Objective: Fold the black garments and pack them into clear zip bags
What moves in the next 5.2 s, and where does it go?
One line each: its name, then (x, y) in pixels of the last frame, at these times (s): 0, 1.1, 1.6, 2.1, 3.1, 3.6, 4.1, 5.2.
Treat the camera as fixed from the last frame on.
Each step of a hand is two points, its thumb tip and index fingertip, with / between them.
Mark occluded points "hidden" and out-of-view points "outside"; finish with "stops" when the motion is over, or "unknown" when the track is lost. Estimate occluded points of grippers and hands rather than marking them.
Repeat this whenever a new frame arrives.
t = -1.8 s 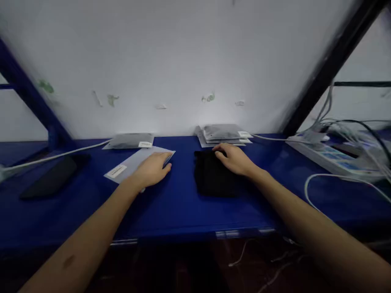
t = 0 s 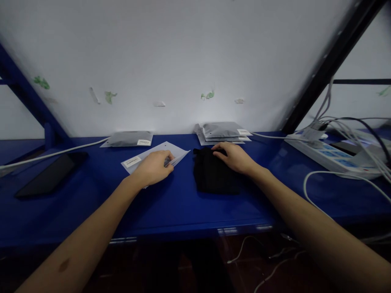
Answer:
frosted clear zip bag: (154, 160) (171, 154) (165, 153) (171, 147) (176, 147) (178, 146) (177, 146) (181, 144)
black garment: (215, 172) (219, 178) (193, 168) (194, 173) (190, 166) (186, 163) (187, 158) (183, 155)
left hand: (170, 166)/(174, 163) (176, 164)/(176, 165) (175, 161)/(177, 161) (175, 155)/(175, 157) (176, 164)/(177, 164) (169, 160)/(170, 161) (180, 162)/(181, 163) (164, 156)/(168, 155)
right hand: (215, 153)/(211, 151) (210, 158)/(200, 156) (190, 156)/(185, 156) (181, 164)/(177, 168) (187, 151)/(183, 155) (180, 177)/(175, 162) (187, 158)/(187, 158) (199, 147)/(193, 146)

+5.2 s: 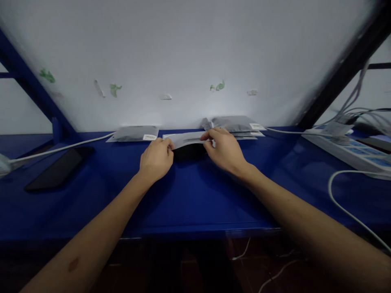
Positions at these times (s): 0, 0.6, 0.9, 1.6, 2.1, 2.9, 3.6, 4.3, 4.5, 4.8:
frosted clear zip bag: (188, 139) (191, 144) (193, 144) (193, 142) (190, 142) (180, 157) (166, 164) (171, 184) (166, 176) (155, 157)
black garment: (189, 151) (192, 152) (193, 154) (201, 148) hidden hidden hidden (171, 184) (166, 176) hidden
left hand: (170, 151)/(174, 151) (171, 156)/(174, 150) (172, 156)/(179, 152) (185, 155)/(187, 154) (185, 150)/(188, 154) (186, 144)/(180, 154) (188, 164)/(187, 150) (163, 154)/(159, 153) (158, 145)/(153, 151) unknown
right hand: (208, 142)/(200, 141) (209, 151)/(204, 143) (209, 152)/(206, 145) (210, 145)/(205, 134) (192, 151)/(191, 150) (212, 145)/(208, 144) (207, 145)/(202, 145) (211, 145)/(208, 147) stops

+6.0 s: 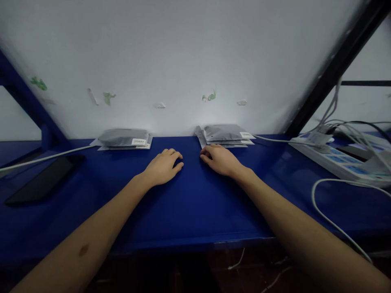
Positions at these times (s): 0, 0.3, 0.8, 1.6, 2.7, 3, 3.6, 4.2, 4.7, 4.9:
frosted clear zip bag: (225, 132) (225, 132) (225, 132) (176, 159) (181, 182) (181, 182) (175, 182) stops
left hand: (182, 163)/(182, 159) (182, 164)/(182, 161) (182, 165)/(183, 161) (177, 151)/(179, 158) (201, 171)/(200, 158) (197, 165)/(198, 160) (195, 165)/(194, 159) (192, 166)/(190, 158) stops
right hand: (202, 155)/(200, 155) (203, 154)/(202, 154) (237, 143)/(246, 135) (177, 167)/(183, 169) (202, 153)/(205, 161) (202, 168)/(207, 175) (206, 174)/(210, 178) (204, 161)/(203, 160) (202, 161)/(201, 163) (197, 164)/(198, 165)

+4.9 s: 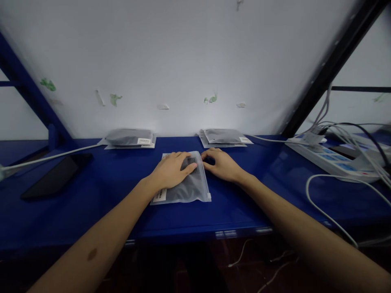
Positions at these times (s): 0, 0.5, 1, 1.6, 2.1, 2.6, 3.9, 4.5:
frosted clear zip bag: (183, 178) (187, 179) (191, 176) (171, 177) (153, 174) (150, 177) (116, 172) (116, 172)
black garment: (183, 180) (183, 180) (194, 176) (221, 165) (202, 165) (197, 171) (204, 152) (198, 160)
left hand: (196, 164)/(192, 157) (200, 164)/(196, 156) (200, 162)/(197, 153) (178, 163)/(181, 161) (174, 158)/(167, 159) (174, 158)/(167, 159) (178, 155)/(173, 164) (173, 155)/(168, 156)
right hand: (200, 162)/(201, 163) (202, 158)/(201, 162) (202, 161)/(205, 165) (223, 148)/(226, 145) (217, 164)/(205, 166) (196, 176)/(199, 166) (234, 139)/(237, 133) (231, 148)/(228, 145)

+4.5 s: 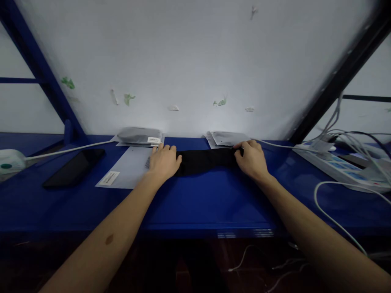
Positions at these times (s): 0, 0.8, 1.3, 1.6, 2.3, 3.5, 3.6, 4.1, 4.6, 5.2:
black garment: (206, 160) (206, 160) (207, 159) (206, 161) (202, 160) (221, 182) (221, 182) (216, 182) (213, 184) (213, 187)
left hand: (181, 154)/(176, 154) (180, 156)/(175, 155) (178, 157)/(176, 152) (177, 156)/(175, 153) (174, 148)/(176, 147) (182, 191)/(180, 194) (192, 182)/(191, 184) (193, 170)/(196, 168) (191, 149)/(193, 149) (188, 160)/(189, 159)
right hand: (238, 150)/(235, 147) (233, 155)/(233, 156) (238, 151)/(239, 155) (242, 150)/(241, 146) (237, 148)/(237, 142) (277, 186)/(267, 187) (264, 175)/(256, 174) (251, 170)/(241, 169) (241, 142)/(234, 139) (238, 156)/(233, 157)

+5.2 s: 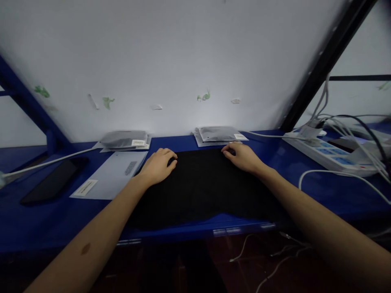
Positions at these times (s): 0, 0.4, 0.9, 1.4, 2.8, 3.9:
left hand: (175, 161)/(177, 160) (176, 163)/(178, 163) (176, 163)/(177, 163) (176, 163)/(177, 164) (176, 163)/(178, 157) (170, 153)/(170, 153)

